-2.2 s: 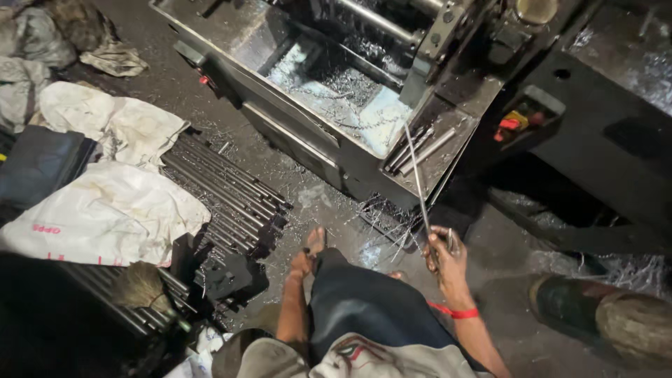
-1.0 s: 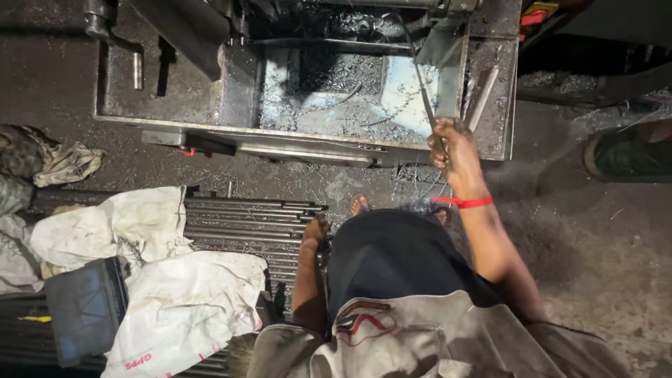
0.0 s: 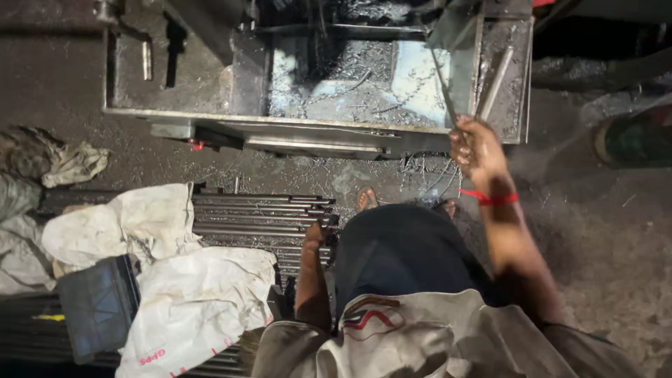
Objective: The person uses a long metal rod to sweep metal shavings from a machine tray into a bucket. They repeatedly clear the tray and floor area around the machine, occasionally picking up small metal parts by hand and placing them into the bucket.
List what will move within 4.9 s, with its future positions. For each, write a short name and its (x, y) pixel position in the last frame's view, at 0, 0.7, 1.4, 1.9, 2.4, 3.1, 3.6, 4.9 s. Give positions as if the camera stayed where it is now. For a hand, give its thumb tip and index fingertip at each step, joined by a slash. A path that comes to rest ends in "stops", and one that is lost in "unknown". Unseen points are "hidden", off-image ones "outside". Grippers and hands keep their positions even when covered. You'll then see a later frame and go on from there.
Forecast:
long thin metal rod with bent tip: (445, 92) (461, 69) (424, 86) (421, 97) (412, 116) (398, 124) (355, 123) (385, 130)
small shiny metal sleeve: hidden hidden hidden (467, 133) (453, 134) (450, 120) (445, 137) (433, 177)
left hand: (341, 221)/(332, 215) (346, 209)/(334, 202) (346, 197)/(335, 188) (339, 216)/(329, 208) (345, 206)/(333, 203) (343, 228)/(336, 222) (342, 200)/(333, 195) (336, 221)/(328, 215)
right hand: (459, 122)/(459, 123) (496, 93)/(494, 95) (451, 124)/(447, 117) (445, 142)/(452, 131) (433, 141)/(435, 133) (444, 139)/(433, 126) (425, 153)/(415, 138) (417, 175)/(416, 178)

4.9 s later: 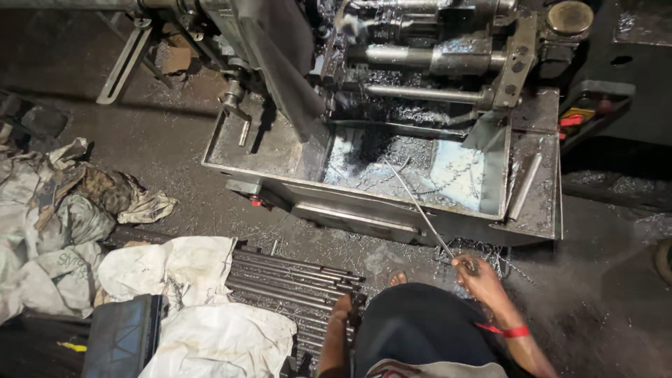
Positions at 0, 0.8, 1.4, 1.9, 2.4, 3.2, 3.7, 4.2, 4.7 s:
long thin metal rod with bent tip: (424, 215) (404, 229) (405, 231) (405, 233) (405, 235) (404, 236) (406, 238) (404, 238) (402, 233)
small shiny metal sleeve: (469, 266) (463, 280) stops
left hand: (368, 297)/(360, 291) (378, 282)/(371, 272) (381, 286)/(373, 276) (382, 284)/(377, 275) (378, 275)/(377, 282) (382, 288)/(376, 278) stops
right hand: (453, 261)/(452, 265) (445, 276)/(446, 282) (445, 280)/(445, 284) (443, 278)/(444, 286) (445, 279)/(443, 282) (446, 280)/(443, 281) (445, 282)/(444, 285) (444, 282)/(444, 287) (447, 283)/(445, 277)

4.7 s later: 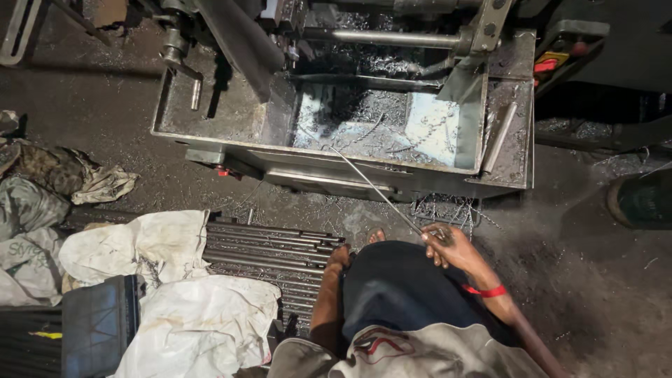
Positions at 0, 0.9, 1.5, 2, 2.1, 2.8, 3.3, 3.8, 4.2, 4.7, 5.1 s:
long thin metal rod with bent tip: (378, 191) (382, 189) (441, 158) (450, 116) (460, 123) (460, 126) (452, 123) (453, 121) (438, 117) (438, 118) (436, 130)
small shiny metal sleeve: (442, 234) (442, 230) (475, 200) (478, 137) (486, 141) hidden hidden hidden hidden hidden hidden
left hand: (363, 250)/(356, 241) (362, 244)/(352, 234) (362, 245)/(353, 235) (358, 247)/(349, 238) (356, 248)/(349, 241) (355, 244)/(348, 234) (350, 257)/(340, 251) (348, 252)/(339, 246) (343, 255)/(335, 255) (349, 248)/(343, 242) (351, 250)/(338, 249)
right hand: (424, 237)/(422, 231) (423, 232)/(420, 225) (458, 201)/(457, 196) (466, 144)/(469, 134) (475, 145)/(478, 134) (478, 146)/(473, 146) (473, 136)/(467, 138) (479, 143)/(472, 145) (459, 128)/(454, 128) (463, 135)/(460, 143) (458, 156)/(458, 165)

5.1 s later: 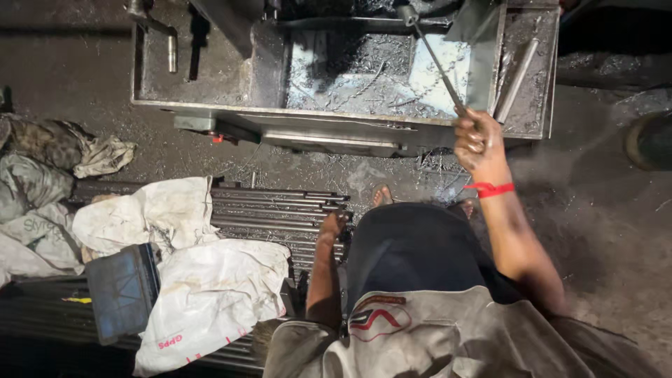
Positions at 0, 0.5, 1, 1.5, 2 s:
long thin metal rod with bent tip: (443, 76) (455, 61) (459, 51) (429, 63) (440, 87)
left hand: (355, 209)/(342, 208) (358, 215)/(348, 212) (354, 226)/(353, 221) (354, 207)/(346, 204) (350, 228)/(342, 222)
right hand: (468, 104)/(467, 115) (479, 76)/(474, 75) (482, 61)/(478, 64) (448, 77)/(448, 85) (469, 138)/(460, 137)

